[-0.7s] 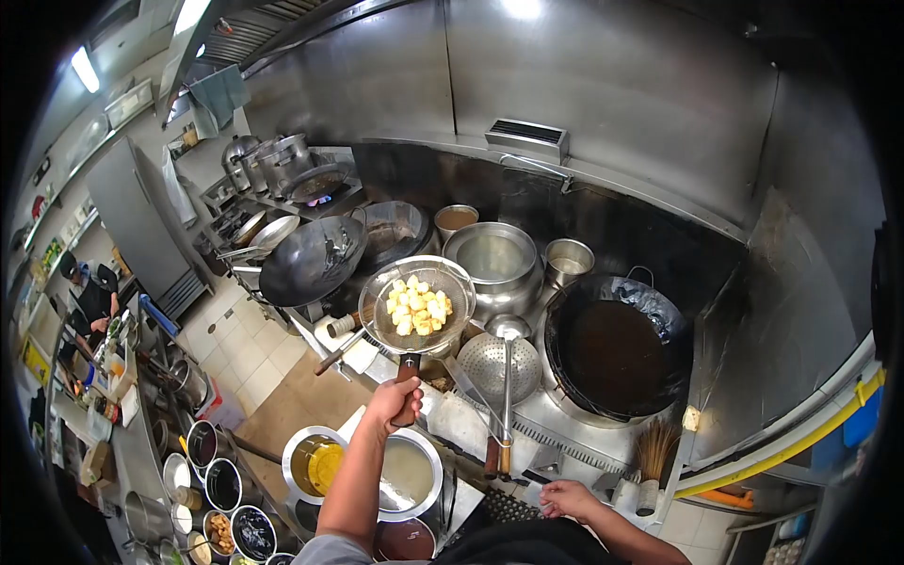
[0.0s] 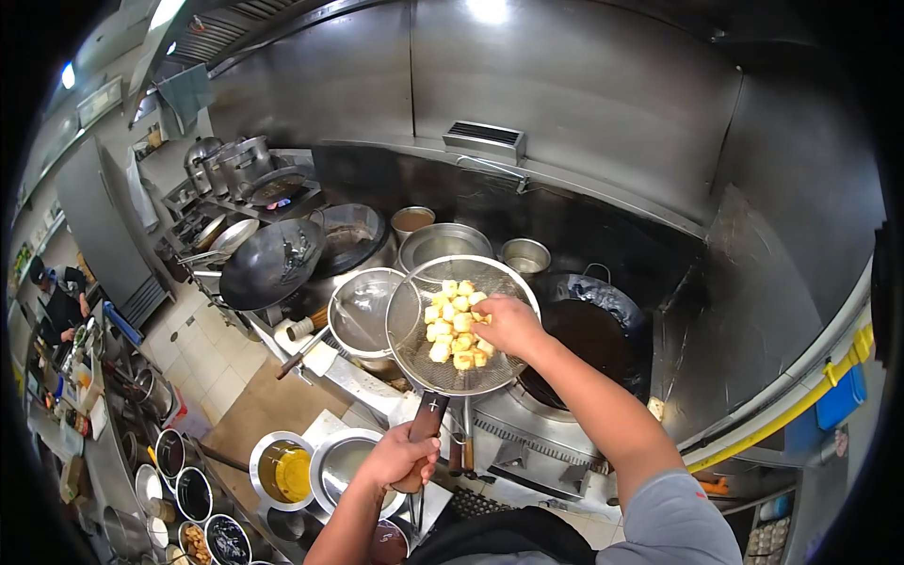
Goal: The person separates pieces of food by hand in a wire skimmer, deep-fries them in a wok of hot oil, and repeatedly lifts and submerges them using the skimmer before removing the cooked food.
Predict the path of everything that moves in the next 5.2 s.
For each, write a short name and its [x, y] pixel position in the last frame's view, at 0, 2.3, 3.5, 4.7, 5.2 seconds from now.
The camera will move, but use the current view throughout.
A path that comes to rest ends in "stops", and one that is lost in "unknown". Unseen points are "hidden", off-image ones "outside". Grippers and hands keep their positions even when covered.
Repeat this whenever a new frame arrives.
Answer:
wire skimmer with wooden handle: [462, 325] hidden [346, 339] [359, 317] [378, 319]
fine mesh strainer with metal handle: [374, 311] [374, 311] [374, 311] [395, 285] [382, 309]

